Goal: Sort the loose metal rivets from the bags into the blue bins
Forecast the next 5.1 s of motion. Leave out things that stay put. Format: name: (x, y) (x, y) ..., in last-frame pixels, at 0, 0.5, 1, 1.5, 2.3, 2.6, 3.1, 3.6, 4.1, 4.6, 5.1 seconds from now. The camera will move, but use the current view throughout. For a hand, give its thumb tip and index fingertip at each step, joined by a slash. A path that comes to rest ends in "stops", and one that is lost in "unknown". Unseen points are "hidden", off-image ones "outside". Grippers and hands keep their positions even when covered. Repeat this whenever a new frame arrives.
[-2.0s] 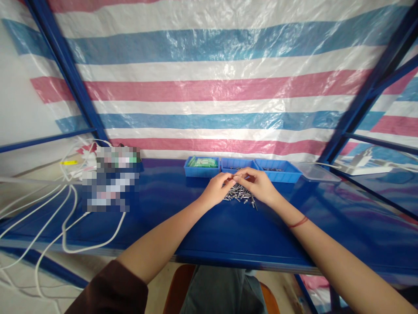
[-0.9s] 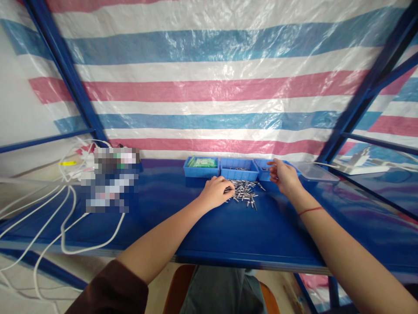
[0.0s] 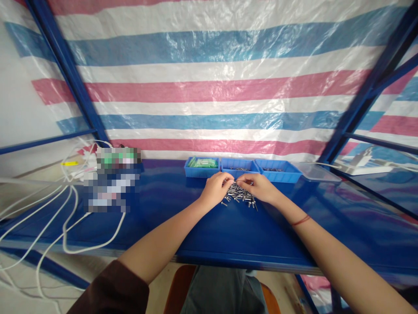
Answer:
silver metal rivet: (235, 181) (235, 178) (237, 177) (235, 168) hidden hidden hidden hidden hidden hidden hidden
left hand: (232, 181)/(234, 181) (234, 177)/(234, 176) (238, 181)/(238, 181) (233, 176)/(232, 175) (236, 194)/(234, 195) (235, 189)/(234, 192) (235, 178)/(236, 178) (237, 179)/(237, 177) (232, 177)/(233, 177) (240, 197)/(240, 190) (235, 190)/(235, 191)
right hand: (237, 183)/(236, 187) (235, 183)/(235, 186) (237, 176)/(238, 177) (240, 173)/(240, 179) (247, 167)/(246, 178) (242, 173)/(243, 182) (232, 184)/(230, 185) (232, 185)/(230, 185) (240, 173)/(240, 179) (268, 162)/(273, 161) (251, 172)/(249, 172)

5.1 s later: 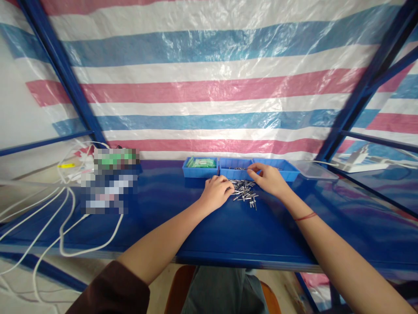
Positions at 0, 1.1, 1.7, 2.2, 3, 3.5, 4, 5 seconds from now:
silver metal rivet: hidden (234, 178) (234, 171) (277, 157) hidden hidden hidden hidden
left hand: (233, 189)/(233, 191) (234, 177)/(234, 178) (232, 178)/(233, 177) (238, 196)/(237, 190) (228, 182)/(232, 180) (231, 177)/(234, 174) (232, 178)/(231, 176) (237, 195)/(236, 197)
right hand: (249, 171)/(247, 171) (234, 181)/(234, 186) (237, 175)/(238, 176) (274, 157)/(275, 159) (244, 178)/(241, 177) (236, 175)/(235, 176) (235, 176)/(233, 176) (250, 165)/(250, 175)

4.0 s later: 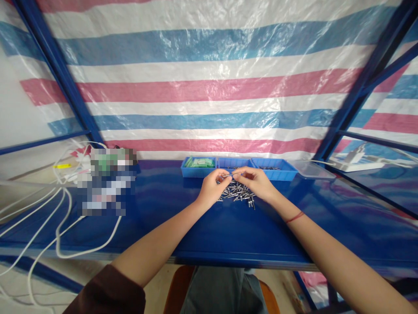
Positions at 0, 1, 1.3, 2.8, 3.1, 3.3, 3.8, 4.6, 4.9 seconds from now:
left hand: (231, 178)/(230, 176) (236, 195)/(235, 197) (234, 189)/(233, 191) (237, 191)/(235, 182) (237, 197)/(236, 195) (235, 194)/(234, 196) (237, 198)/(235, 195) (228, 192)/(234, 184) (227, 191)/(231, 179)
right hand: (234, 176)/(232, 176) (249, 165)/(248, 175) (241, 179)/(241, 184) (256, 161)/(258, 168) (263, 157)/(260, 165) (252, 163)/(252, 172) (244, 183)/(243, 186) (233, 186)/(227, 182) (233, 183)/(227, 177)

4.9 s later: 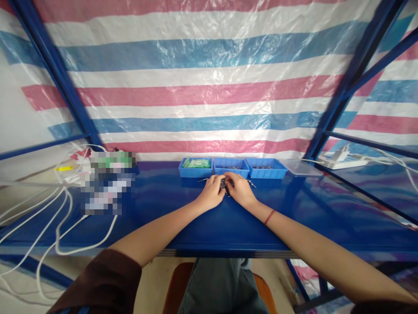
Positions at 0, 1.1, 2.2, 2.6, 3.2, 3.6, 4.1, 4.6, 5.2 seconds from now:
pile of metal rivets: (223, 185) (231, 191) stops
silver metal rivet: hidden hidden hidden (213, 178) (230, 174) (230, 172) (229, 167) (255, 166) hidden
left hand: (223, 189)/(226, 177) (223, 175)/(224, 175) (198, 195)/(196, 189) (210, 180)/(211, 184) (227, 173)/(231, 177) (231, 177)/(233, 177) (229, 176)/(228, 171) (231, 191)/(229, 188) (225, 179)/(226, 181)
right hand: (228, 181)/(222, 176) (222, 180)/(222, 185) (254, 157)/(257, 151) (238, 171)/(237, 170) (231, 174)/(227, 173) (231, 173)/(231, 172) (234, 170)/(234, 173) (258, 155)/(255, 163) (232, 181)/(230, 181)

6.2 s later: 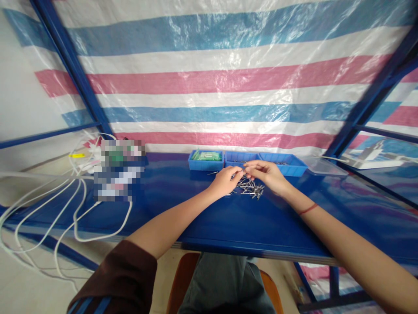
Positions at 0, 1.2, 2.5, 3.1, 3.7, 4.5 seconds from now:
silver metal rivet: hidden hidden (242, 174) (242, 170) (244, 166) hidden
left hand: (243, 173)/(244, 175) (249, 191)/(247, 181) (243, 175)/(241, 176) (241, 168)/(242, 170) (240, 168)/(241, 170) (244, 185)/(243, 181)
right hand: (245, 170)/(244, 168) (273, 151)/(269, 161) (242, 177)/(241, 179) (242, 174)/(240, 177) (247, 167)/(247, 168) (264, 174)/(264, 177)

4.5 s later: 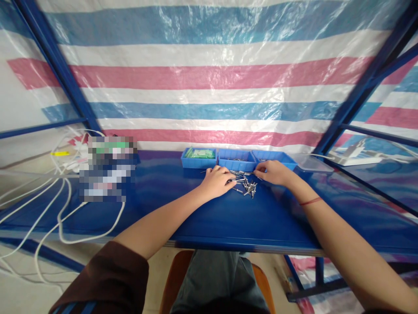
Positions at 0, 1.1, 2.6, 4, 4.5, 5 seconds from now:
silver metal rivet: hidden hidden hidden (253, 151) (272, 150) hidden
left hand: (236, 182)/(236, 178) (239, 184)/(230, 171) (226, 175)/(230, 176) (237, 174)/(236, 167) (237, 183)/(235, 184) (234, 176)/(232, 177)
right hand: (256, 171)/(256, 174) (263, 163)/(263, 156) (245, 174)/(241, 176) (258, 151)/(258, 157) (270, 151)/(268, 151) (239, 177)/(236, 178)

